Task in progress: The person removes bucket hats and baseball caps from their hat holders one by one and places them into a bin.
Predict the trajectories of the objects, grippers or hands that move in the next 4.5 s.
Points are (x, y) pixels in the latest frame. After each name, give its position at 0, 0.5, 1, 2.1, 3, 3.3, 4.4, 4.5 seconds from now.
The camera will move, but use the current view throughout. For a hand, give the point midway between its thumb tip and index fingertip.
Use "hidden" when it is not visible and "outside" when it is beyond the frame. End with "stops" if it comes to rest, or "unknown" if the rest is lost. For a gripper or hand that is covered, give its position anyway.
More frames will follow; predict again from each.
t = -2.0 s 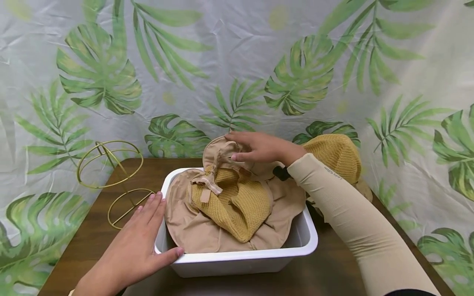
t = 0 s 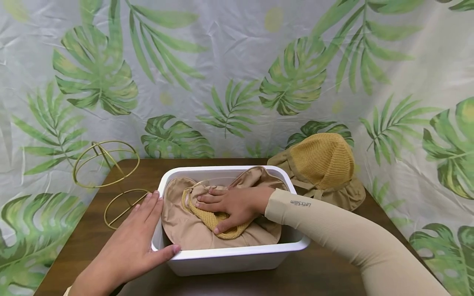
yellow knit bucket hat with pinkish-beige brim: (219, 215) (222, 212) (227, 209) (227, 209) (218, 214) (218, 216) stops
right hand: (208, 216) (210, 209) (245, 174) (261, 187) (224, 212) (219, 213) (218, 220) (218, 220)

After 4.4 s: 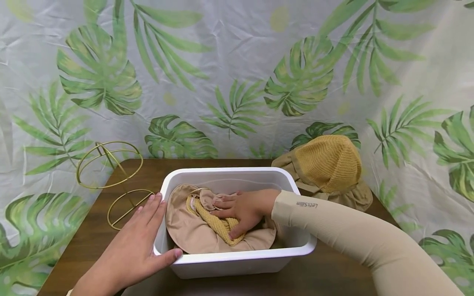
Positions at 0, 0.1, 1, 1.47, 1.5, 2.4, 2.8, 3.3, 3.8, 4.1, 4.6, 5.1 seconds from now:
right hand: (222, 223) (222, 222) (257, 175) (313, 151) (317, 149) (338, 139) stops

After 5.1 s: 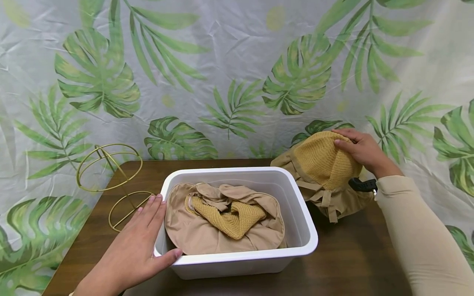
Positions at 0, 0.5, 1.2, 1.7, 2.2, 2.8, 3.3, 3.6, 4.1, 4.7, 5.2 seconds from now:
yellow knit bucket hat with khaki brim and bow: (324, 171) (328, 170) (337, 167) (341, 166) (342, 168) (343, 156) (340, 140) (326, 136) (275, 148) (232, 190) (224, 198)
right hand: (335, 136) (339, 131) (347, 125) (349, 122) (347, 124) (351, 109) (356, 92) (339, 85) (280, 95) (226, 139) (215, 159)

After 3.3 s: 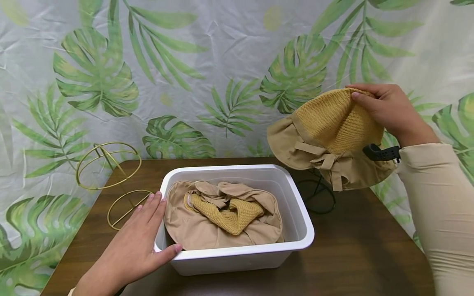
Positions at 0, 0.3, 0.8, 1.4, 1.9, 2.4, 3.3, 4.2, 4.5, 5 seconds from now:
yellow knit bucket hat with khaki brim and bow: (335, 136) (321, 132) (271, 142) (231, 184) (223, 193) (225, 197) stops
right hand: (351, 91) (334, 84) (276, 94) (224, 137) (214, 156) (222, 174) (219, 210) unknown

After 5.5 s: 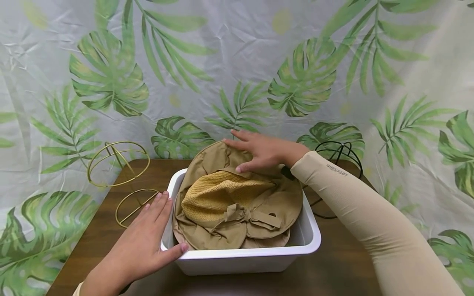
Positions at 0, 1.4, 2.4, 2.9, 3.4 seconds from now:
yellow knit bucket hat with khaki brim and bow: hidden (230, 207) (227, 212) (224, 219) (225, 217)

